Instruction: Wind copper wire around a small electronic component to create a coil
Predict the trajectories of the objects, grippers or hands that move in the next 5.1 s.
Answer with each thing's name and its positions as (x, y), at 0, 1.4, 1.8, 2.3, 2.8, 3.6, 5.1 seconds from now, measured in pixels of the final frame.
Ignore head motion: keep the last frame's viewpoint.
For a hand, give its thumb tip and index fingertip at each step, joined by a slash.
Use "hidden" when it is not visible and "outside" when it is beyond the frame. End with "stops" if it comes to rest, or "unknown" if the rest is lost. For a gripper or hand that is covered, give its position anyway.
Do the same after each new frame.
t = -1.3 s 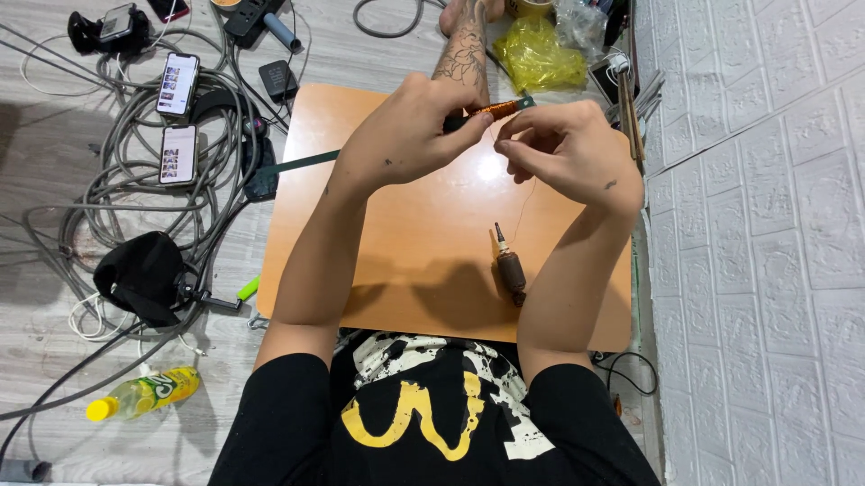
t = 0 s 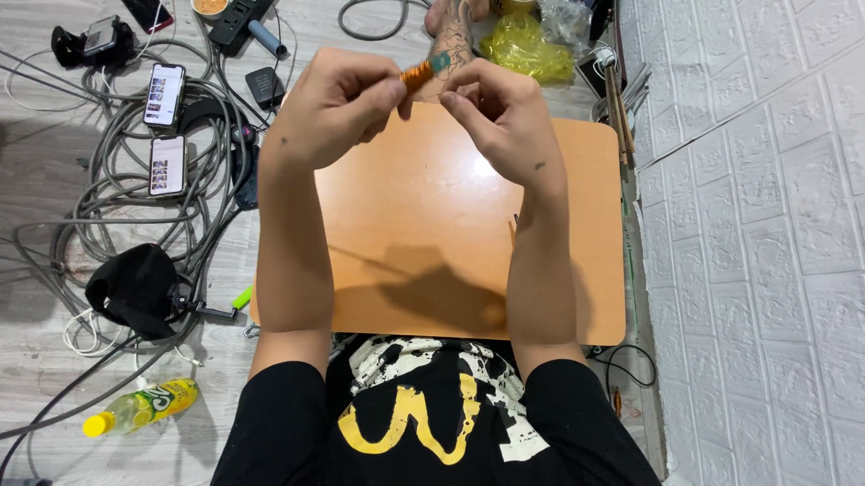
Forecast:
green hacksaw blade with copper coil: (418, 74) (475, 181) (463, 123) (465, 99) (474, 170) (480, 180) (465, 104)
thin copper wire strand: (439, 94) (464, 151) (471, 127) (466, 127) (476, 131) (466, 147) (465, 135)
left hand: (405, 85)/(400, 118) (463, 179)/(464, 193) (448, 119)/(451, 138) (458, 106)/(437, 132) (459, 170)/(457, 185) (460, 182)/(467, 199) (454, 113)/(448, 134)
right hand: (444, 93)/(446, 105) (468, 134)/(463, 136) (475, 127)/(473, 126) (472, 136)/(469, 139) (480, 122)/(483, 130) (474, 139)/(469, 145) (475, 144)/(470, 150)

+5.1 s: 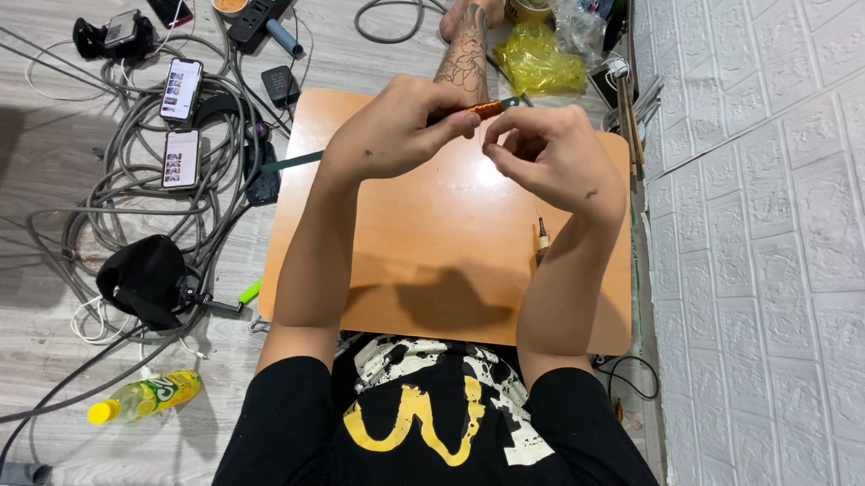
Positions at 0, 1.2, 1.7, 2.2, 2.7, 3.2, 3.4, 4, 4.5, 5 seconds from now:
green hacksaw blade with copper coil: (485, 109) (473, 101) (470, 162) (462, 96) (477, 167) (473, 97) (473, 89) (376, 132) (299, 167) (455, 87)
thin copper wire strand: (484, 140) (487, 135) (471, 133) (469, 125) (487, 128) (478, 134) (478, 132) (511, 110) (543, 105) (458, 126)
left hand: (474, 118)/(467, 138) (465, 112)/(449, 128) (469, 171)/(424, 180) (450, 110)/(453, 129) (466, 176)/(425, 193) (460, 110)/(467, 115) (476, 99)/(452, 121) (382, 12)/(379, 66) outside/(268, 38) (455, 99)/(428, 127)
right hand: (493, 149)/(488, 155) (492, 145)/(494, 154) (468, 122)/(476, 130) (477, 134)/(480, 140) (493, 109)/(498, 119) (491, 145)/(492, 150) (490, 140)/(490, 147) (521, 109)/(529, 123) (551, 106)/(560, 118) (456, 127)/(470, 101)

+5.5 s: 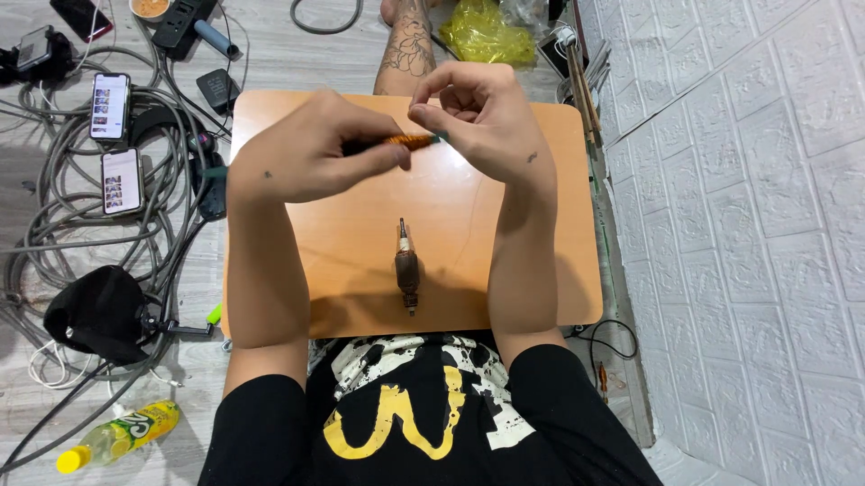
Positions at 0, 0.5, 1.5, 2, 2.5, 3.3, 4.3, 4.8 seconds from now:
green hacksaw blade with copper coil: (409, 140) (390, 74) (405, 129) (405, 100) (412, 169) (411, 147) (360, 21) (417, 192)
thin copper wire strand: (412, 115) (407, 123) (405, 116) (418, 137) (411, 126) (414, 129) (413, 98) (420, 124)
left hand: (407, 155)/(399, 171) (384, 92)/(370, 115) (396, 138)/(390, 163) (401, 119)/(384, 131) (406, 178)/(402, 198) (404, 156)/(397, 180) (350, 31)/(362, 75) (422, 198)/(360, 195)
right hand: (412, 109)/(419, 116) (413, 125)/(421, 128) (410, 115)/(414, 118) (427, 141)/(434, 144) (416, 118)/(423, 122) (417, 125)/(428, 128) (434, 99)/(422, 109) (433, 94)/(420, 108)

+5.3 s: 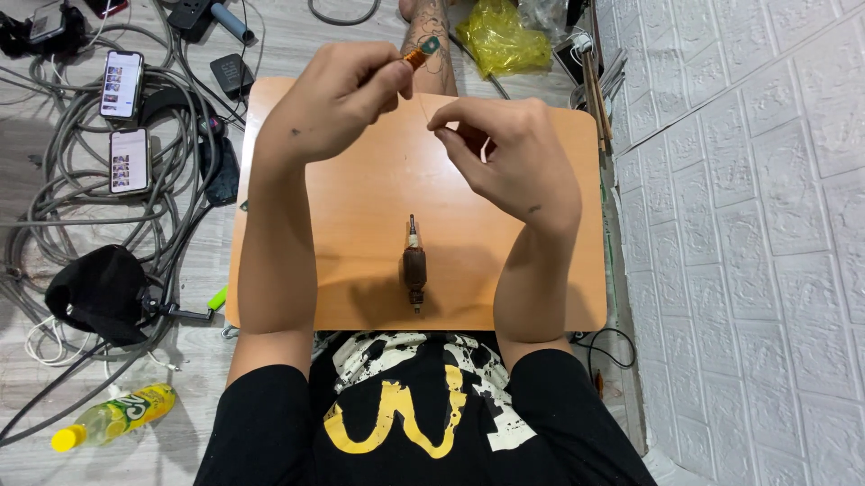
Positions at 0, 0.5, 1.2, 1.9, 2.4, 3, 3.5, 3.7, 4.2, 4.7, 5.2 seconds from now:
green hacksaw blade with copper coil: (414, 59) (421, 160) (426, 73) (417, 132) (414, 60) outside outside outside outside outside (395, 30)
thin copper wire strand: (426, 116) (433, 117) (433, 111) (442, 137) (423, 113) (427, 82) (436, 93) (443, 92) (464, 75) (475, 62) (441, 90)
left hand: (403, 68)/(395, 103) (415, 166)/(383, 184) (420, 73)/(410, 117) (441, 138)/(417, 157) (418, 65)/(401, 93) outside/(349, 40) outside/(321, 33) outside/(334, 37) (349, 4)/(343, 44) (347, 4)/(345, 44) (409, 37)/(399, 68)
right hand: (440, 130)/(436, 134) (444, 108)/(440, 115) (446, 117)/(446, 126) (446, 132)/(445, 133) (431, 126)/(428, 129) (447, 107)/(446, 102) (455, 99)/(448, 93) (464, 96)/(455, 91) (471, 78)/(478, 77) (490, 70)/(487, 67) (456, 91)/(446, 93)

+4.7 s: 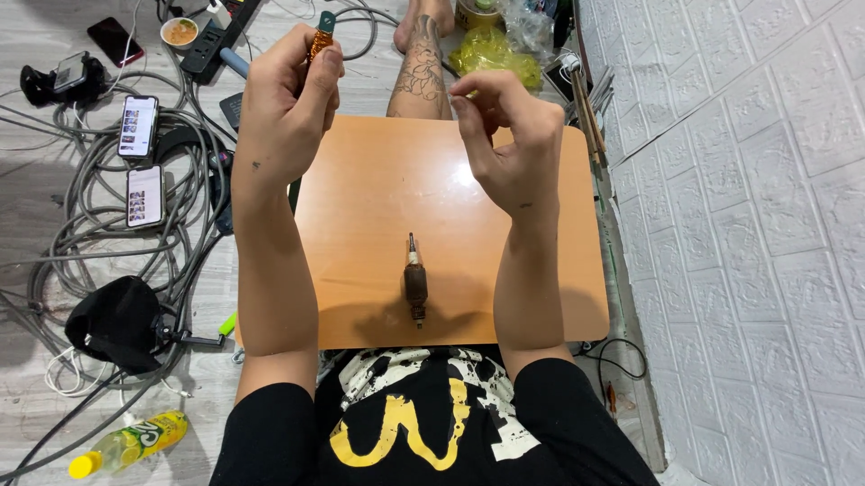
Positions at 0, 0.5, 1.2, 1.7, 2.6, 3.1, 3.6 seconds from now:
green hacksaw blade with copper coil: (320, 43) (373, 69) (338, 68) (274, 109) (271, 40) (366, 70) (376, 90)
thin copper wire strand: (446, 92) (420, 117) (393, 149) (373, 125) (401, 124) (400, 115) (400, 106)
left hand: (331, 49)/(332, 83) (385, 74)/(379, 101) (354, 76)/(361, 89) (245, 22)/(268, 57) (281, 40)/(291, 67) (375, 79)/(366, 108) (391, 95)/(372, 132)
right hand: (460, 98)/(458, 95) (434, 117)/(424, 120) (403, 162)/(394, 162) (420, 146)/(433, 173) (493, 105)/(498, 155) (473, 111)/(505, 54) (404, 109)/(411, 116)

